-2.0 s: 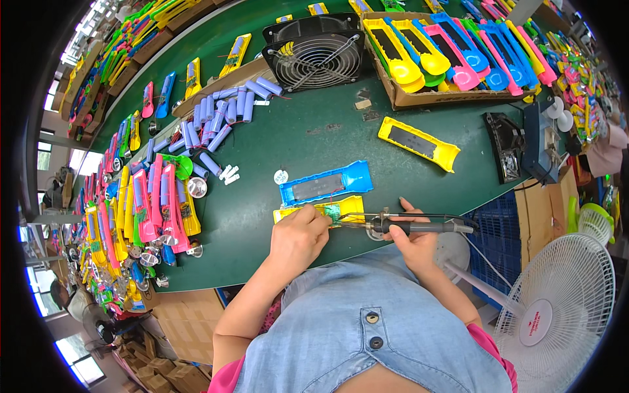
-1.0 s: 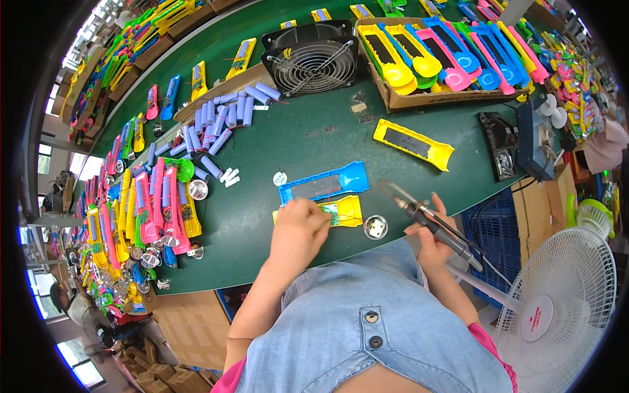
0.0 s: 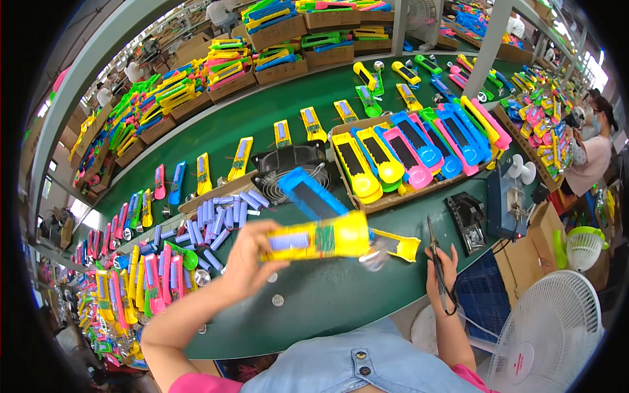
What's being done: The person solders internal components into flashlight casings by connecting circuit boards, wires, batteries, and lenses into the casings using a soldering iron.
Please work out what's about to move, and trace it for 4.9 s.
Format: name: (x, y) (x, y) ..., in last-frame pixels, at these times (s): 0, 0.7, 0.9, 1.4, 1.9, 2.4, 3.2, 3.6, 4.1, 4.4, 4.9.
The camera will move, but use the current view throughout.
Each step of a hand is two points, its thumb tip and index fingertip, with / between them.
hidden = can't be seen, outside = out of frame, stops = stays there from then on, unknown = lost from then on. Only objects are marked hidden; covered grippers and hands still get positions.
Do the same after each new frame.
soldering iron: (436, 263) (438, 265) (441, 261) (436, 268) (440, 263) (434, 267) (437, 268) (448, 261) (452, 173) (457, 249) (368, 291)
blue casing with solar panel: (313, 196) (303, 274) (320, 291) (320, 291) (321, 271) (336, 78) (339, 98) (339, 111) stops
yellow casing with battery, circuit board and reflector: (314, 239) (322, 287) (328, 310) (325, 318) (335, 281) (347, 92) hidden hidden hidden hidden hidden
yellow casing with battery, circuit board and reflector: (345, 111) (345, 111) (345, 111) (345, 111) (345, 111) (345, 111) (366, 86) (330, 287) (316, 303) (310, 303) (315, 315)
pink casing with solar panel: (405, 155) (405, 155) (405, 155) (405, 155) (405, 155) (405, 155) (405, 155) (405, 155) (419, 157) (404, 237) (328, 297)
left hand: (284, 265)/(267, 248) (308, 304)/(291, 298) (315, 325)/(305, 313) (301, 334)/(294, 288) (309, 299)/(286, 290) (334, 84)/(317, 78) (351, 80)/(358, 73) (308, 299)/(323, 262) (305, 318)/(310, 309) (321, 310)/(327, 304) (298, 298)/(299, 293)
right hand: (430, 260)/(435, 252) (430, 264)/(437, 253) (433, 258)/(440, 247) (427, 265)/(436, 254) (432, 260)/(439, 248) (425, 269)/(435, 258) (425, 271)/(435, 259) (441, 254)/(446, 244) (455, 175)/(451, 153) (447, 247)/(450, 240) (365, 294)/(362, 287)

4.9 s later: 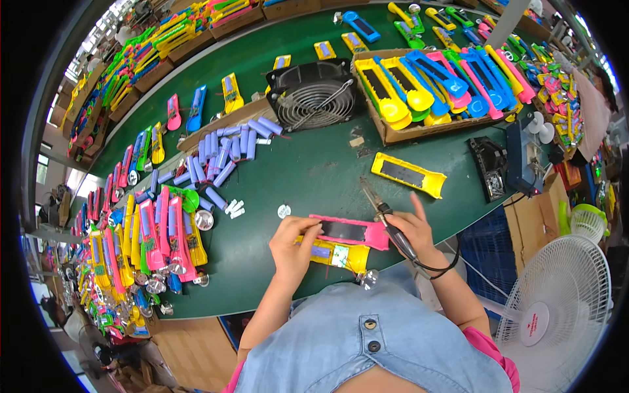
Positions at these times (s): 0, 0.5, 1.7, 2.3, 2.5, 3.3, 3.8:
soldering iron: (391, 226) (381, 228) (397, 239) (400, 236) (403, 233) (412, 225) (406, 222)
left hand: (315, 232)/(317, 225) (314, 228)/(313, 228) (313, 226)/(312, 228) (326, 252)/(334, 243) (347, 263)/(350, 250) (340, 226)/(341, 225) (342, 228)/(342, 227)
right hand: (388, 230)/(386, 221) (378, 228)/(377, 221) (386, 249)/(394, 232) (381, 247)/(394, 222) (382, 246)/(393, 221) (401, 233)/(406, 220) (401, 225)/(400, 216)

